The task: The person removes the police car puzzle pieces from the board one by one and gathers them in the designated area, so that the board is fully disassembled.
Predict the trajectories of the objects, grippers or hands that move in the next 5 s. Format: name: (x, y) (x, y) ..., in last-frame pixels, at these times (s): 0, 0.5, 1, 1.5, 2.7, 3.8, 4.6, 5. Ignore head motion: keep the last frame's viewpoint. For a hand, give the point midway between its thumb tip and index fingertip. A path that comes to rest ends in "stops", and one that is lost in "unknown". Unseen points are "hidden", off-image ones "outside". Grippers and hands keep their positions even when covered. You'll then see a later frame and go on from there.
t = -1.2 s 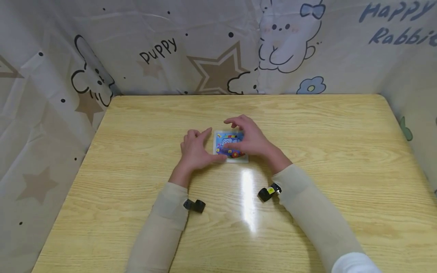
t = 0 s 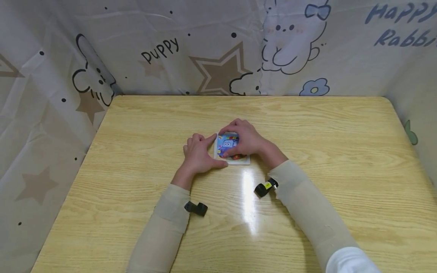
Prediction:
right hand: (221, 144) (221, 141) (221, 141) (221, 140) (222, 139) stops

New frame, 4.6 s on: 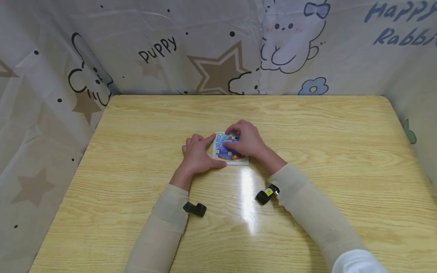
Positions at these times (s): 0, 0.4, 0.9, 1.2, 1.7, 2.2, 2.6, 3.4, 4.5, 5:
light blue corner puzzle piece with yellow spot: (222, 138) (222, 139) (230, 139) (239, 137) (257, 136) (263, 136) (262, 134) hidden (264, 134) (264, 134)
right hand: (224, 139) (224, 138) (232, 138) (242, 136) (259, 136) (265, 135) (264, 134) (236, 138) (225, 142) (226, 142)

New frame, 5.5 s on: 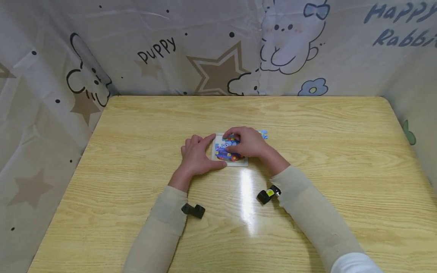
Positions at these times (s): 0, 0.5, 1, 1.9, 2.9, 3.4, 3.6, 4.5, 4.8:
puzzle piece with police siren lights: (230, 139) (230, 139) (231, 139) (230, 140) (230, 141) (234, 143) (238, 143) (271, 137) (279, 134)
right hand: (224, 144) (224, 144) (224, 144) (228, 141) (229, 142) (234, 143) (240, 144) (272, 138) (279, 134)

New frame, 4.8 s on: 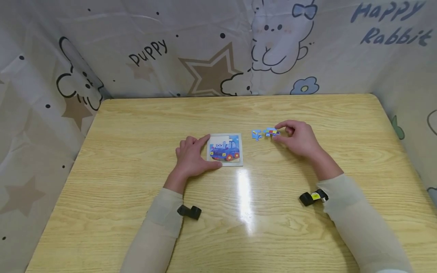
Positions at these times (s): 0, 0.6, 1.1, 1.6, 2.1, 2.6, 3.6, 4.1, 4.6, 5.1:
right hand: (272, 133) (273, 134) (273, 135) (273, 134) (268, 135) (251, 140) (235, 140) stops

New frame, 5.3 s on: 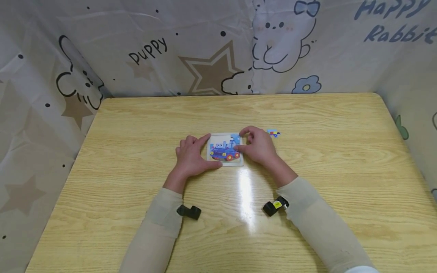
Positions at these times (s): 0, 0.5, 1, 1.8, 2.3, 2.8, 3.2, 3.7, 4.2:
light blue corner puzzle piece: (236, 139) (236, 139) (238, 139) (261, 145) (282, 140) (288, 136) stops
right hand: (236, 141) (237, 140) (239, 140) (262, 145) (282, 140) (288, 136) (288, 134) (288, 133) (278, 135)

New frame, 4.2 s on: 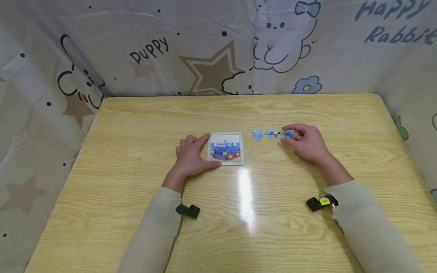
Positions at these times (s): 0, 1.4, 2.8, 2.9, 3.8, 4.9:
right hand: (278, 135) (219, 145) stops

